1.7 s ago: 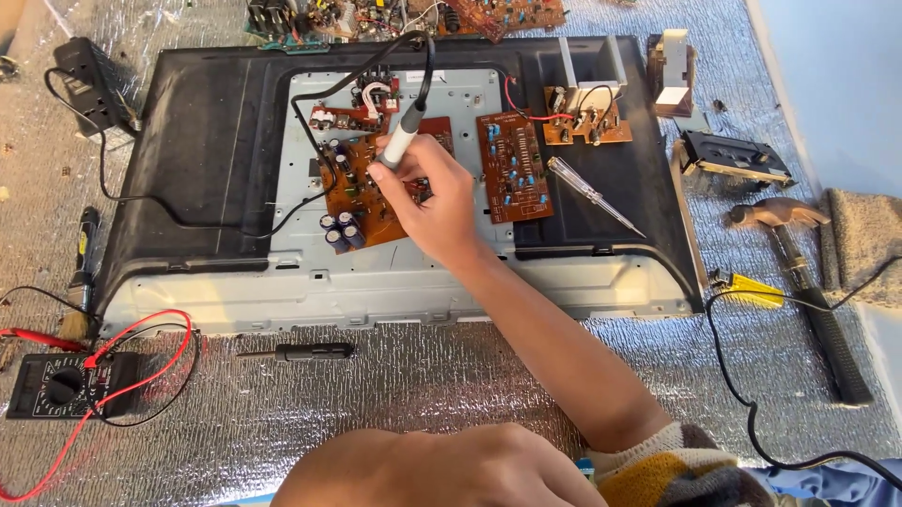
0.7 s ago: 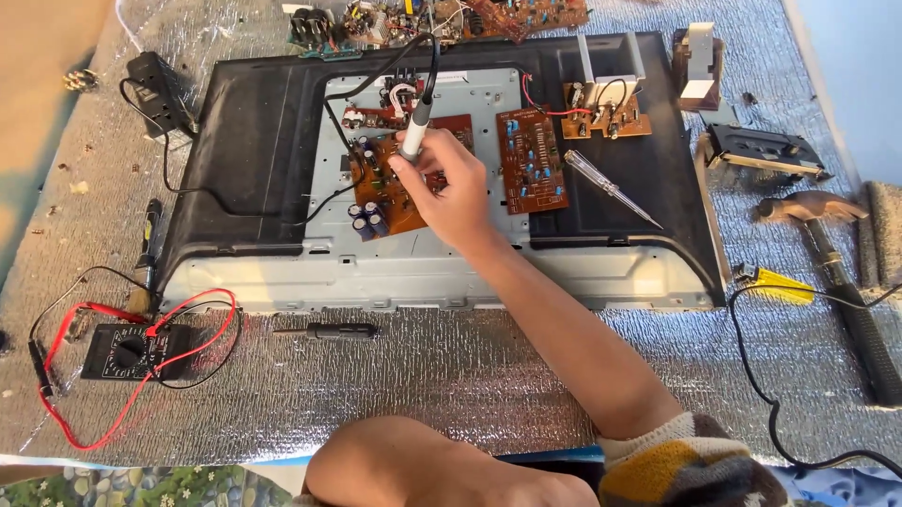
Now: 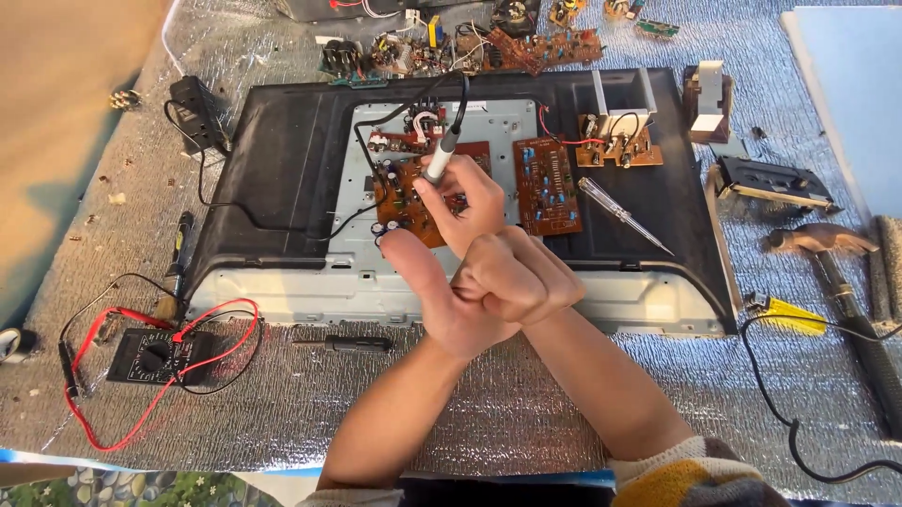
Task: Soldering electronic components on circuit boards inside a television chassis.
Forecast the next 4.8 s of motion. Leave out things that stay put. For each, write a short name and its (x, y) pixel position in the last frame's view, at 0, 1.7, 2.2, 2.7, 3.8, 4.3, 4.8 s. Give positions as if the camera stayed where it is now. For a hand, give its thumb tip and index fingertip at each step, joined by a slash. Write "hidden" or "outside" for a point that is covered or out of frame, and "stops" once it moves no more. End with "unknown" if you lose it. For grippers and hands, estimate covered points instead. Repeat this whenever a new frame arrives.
right hand: (415, 181)/(423, 167) (412, 185)/(414, 169) (410, 180)/(418, 174) (411, 186)/(414, 171) (420, 180)/(443, 186) (417, 178)/(426, 163) (421, 175)/(431, 154)

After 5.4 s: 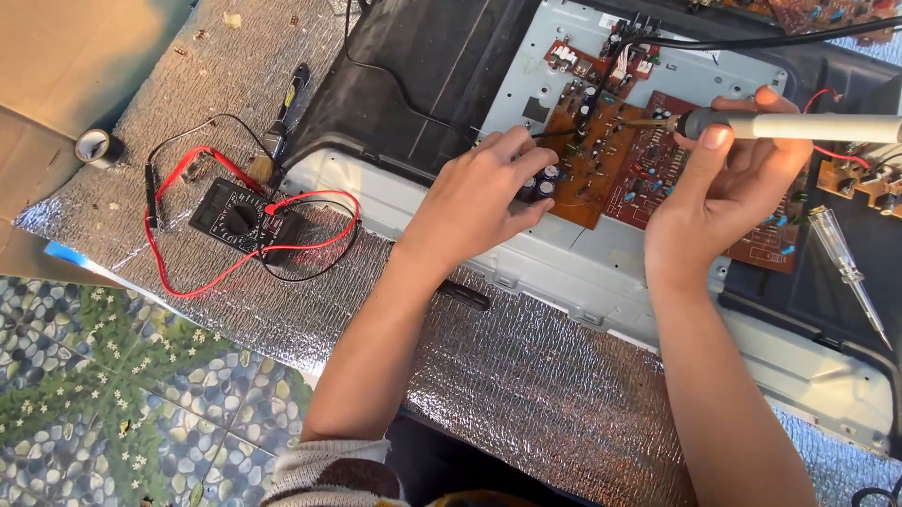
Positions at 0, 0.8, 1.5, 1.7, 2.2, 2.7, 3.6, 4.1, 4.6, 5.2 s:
white and gray soldering iron: (784, 125) (747, 113) (740, 108) (739, 106) (736, 111) (739, 112) (740, 116) hidden hidden (745, 109)
right hand: (725, 134)/(763, 103) (682, 129)/(708, 103) (679, 125)/(700, 102) (674, 122)/(697, 105) (674, 124)/(695, 110) (679, 126)/(695, 107) (681, 127)/(690, 116) unknown

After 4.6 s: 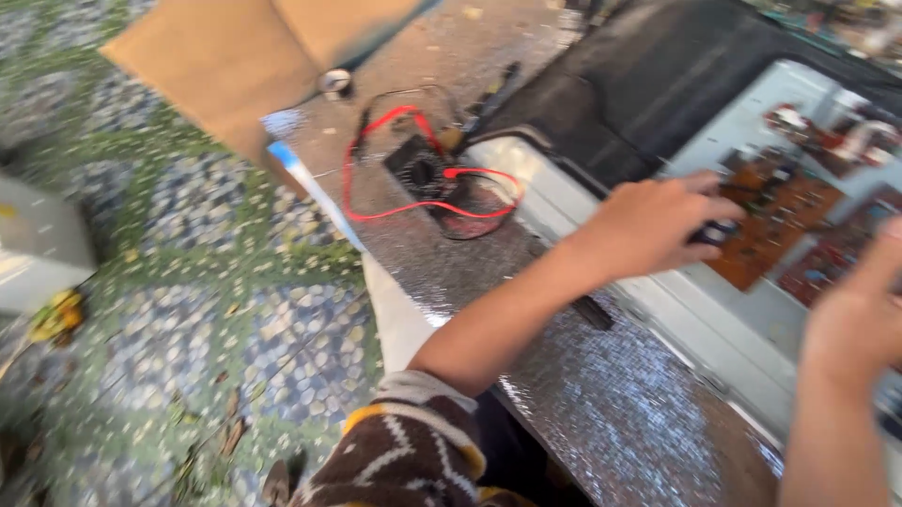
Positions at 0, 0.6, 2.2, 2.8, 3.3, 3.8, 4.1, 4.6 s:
white and gray soldering iron: hidden outside hidden hidden (897, 101) outside outside outside
right hand: (891, 229)/(880, 254) outside unknown

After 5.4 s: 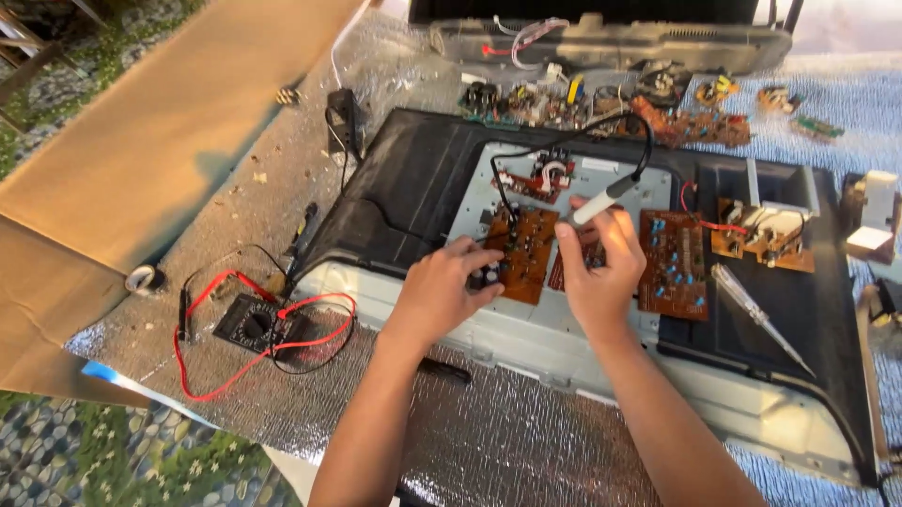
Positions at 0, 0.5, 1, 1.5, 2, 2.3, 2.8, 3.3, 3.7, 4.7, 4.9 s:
white and gray soldering iron: (592, 208) (590, 207) (593, 208) (591, 209) (589, 208) (593, 206) (606, 200) (609, 204) (601, 206) (562, 236) (550, 245)
right hand: (563, 218)/(573, 198) (558, 221)/(570, 203) (560, 220)/(575, 200) (563, 221)/(574, 199) (560, 221)/(567, 204) (564, 220)/(570, 202) (575, 217)/(582, 197) (574, 218)/(583, 199) (569, 217)/(578, 202) (535, 237)/(553, 231) (525, 241)/(545, 234)

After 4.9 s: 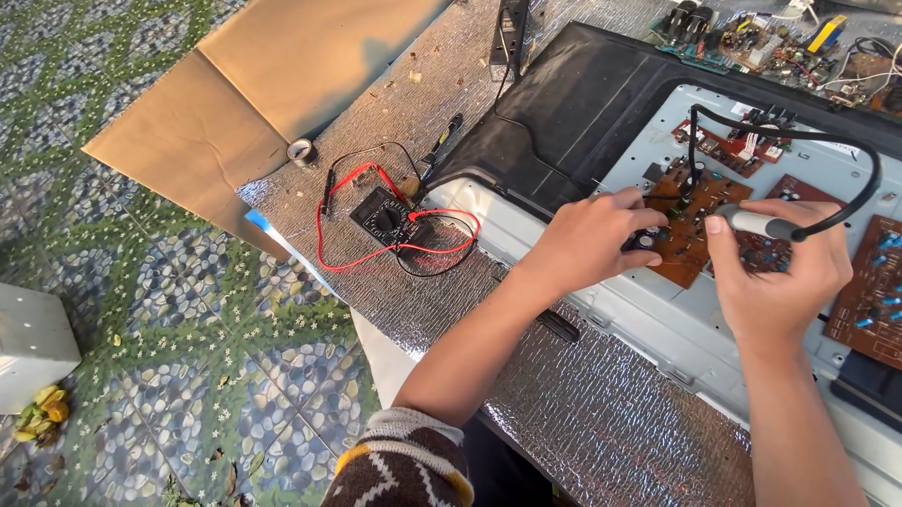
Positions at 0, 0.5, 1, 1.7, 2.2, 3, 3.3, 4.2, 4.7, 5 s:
white and gray soldering iron: (750, 223) (800, 193) (815, 189) (820, 187) (821, 186) (824, 186) (824, 187) (818, 186) (816, 187) (832, 188)
right hand: (716, 210)/(748, 208) (759, 201)/(770, 177) (769, 199)/(805, 199) (780, 200)/(797, 191) (782, 203)/(797, 191) (784, 202)/(797, 190) (784, 201)/(799, 189) (781, 203)/(796, 191) (779, 201)/(793, 191) (790, 204)/(806, 190)

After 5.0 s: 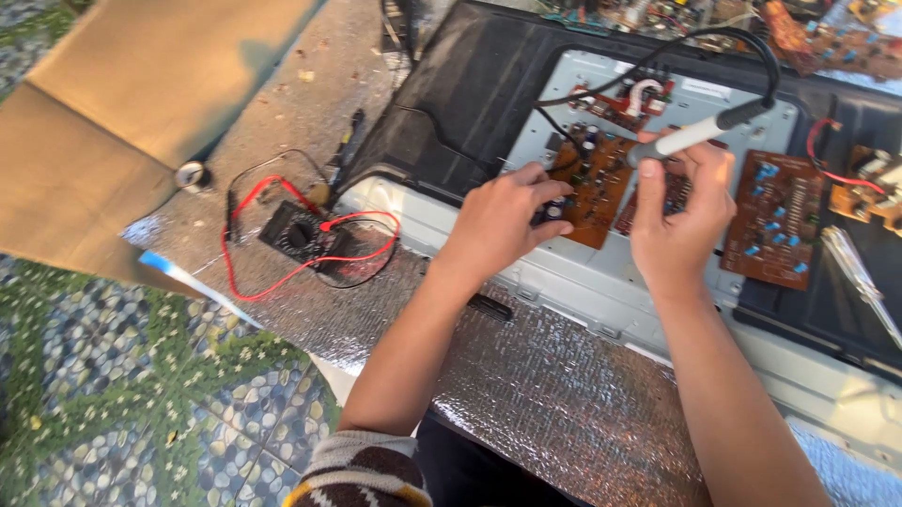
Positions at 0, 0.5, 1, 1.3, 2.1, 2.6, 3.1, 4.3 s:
white and gray soldering iron: (685, 137) (705, 132) (728, 141) (729, 142) (715, 141) stops
right hand: (654, 158)/(665, 142) (657, 151)/(674, 137) (669, 150)/(691, 137) (668, 151)/(688, 139) (651, 151)/(675, 142) (657, 155)/(678, 148) stops

